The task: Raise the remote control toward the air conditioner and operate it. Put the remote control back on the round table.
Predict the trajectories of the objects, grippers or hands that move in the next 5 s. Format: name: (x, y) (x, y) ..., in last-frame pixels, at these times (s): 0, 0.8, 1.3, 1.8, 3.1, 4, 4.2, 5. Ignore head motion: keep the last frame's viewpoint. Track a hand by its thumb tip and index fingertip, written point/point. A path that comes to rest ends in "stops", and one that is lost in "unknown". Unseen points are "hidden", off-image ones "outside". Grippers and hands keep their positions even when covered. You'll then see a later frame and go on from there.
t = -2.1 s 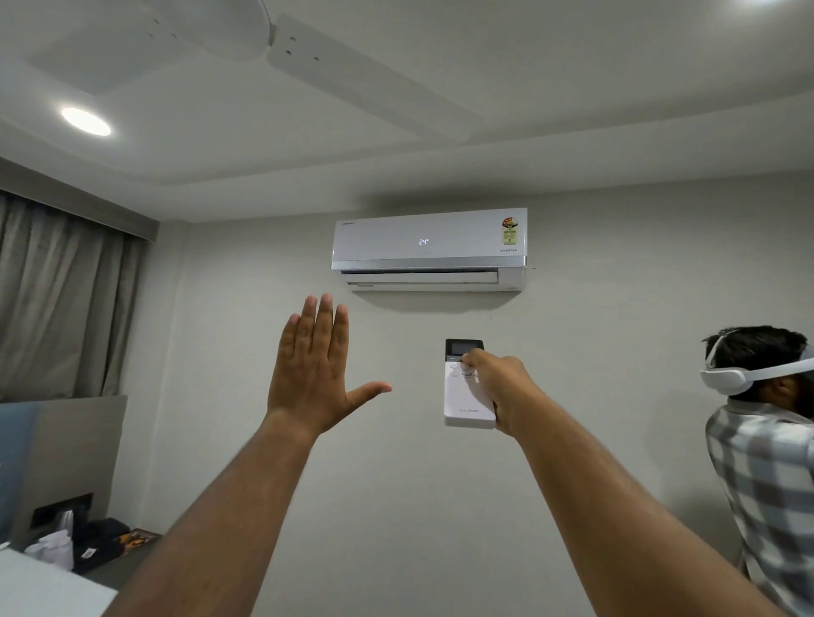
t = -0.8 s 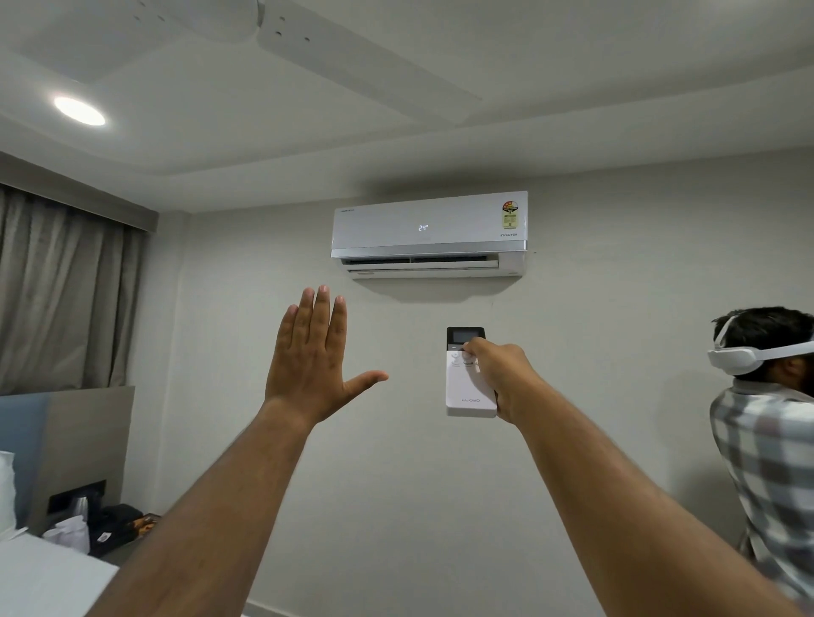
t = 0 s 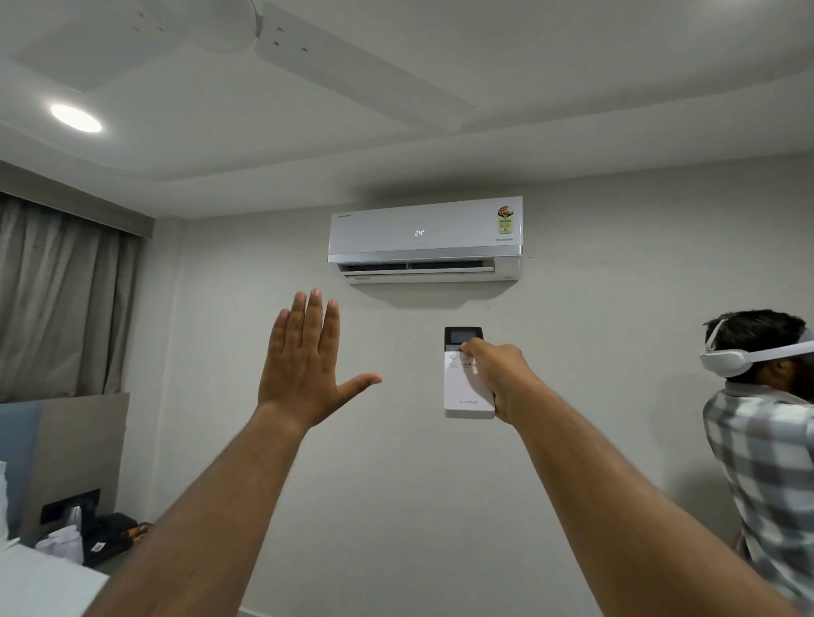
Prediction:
white and black remote control: (467, 373) (462, 376) (458, 378) (463, 376) (437, 464) outside outside outside
left hand: (376, 374)/(326, 302) (367, 376)/(317, 306) (363, 378)/(314, 307) (369, 378)/(320, 308) (394, 441)/(399, 449) outside outside outside
right hand: (466, 356)/(462, 360) (460, 358)/(458, 364) (456, 362)/(454, 366) (462, 361)/(460, 365) (437, 437)/(432, 449) outside outside outside

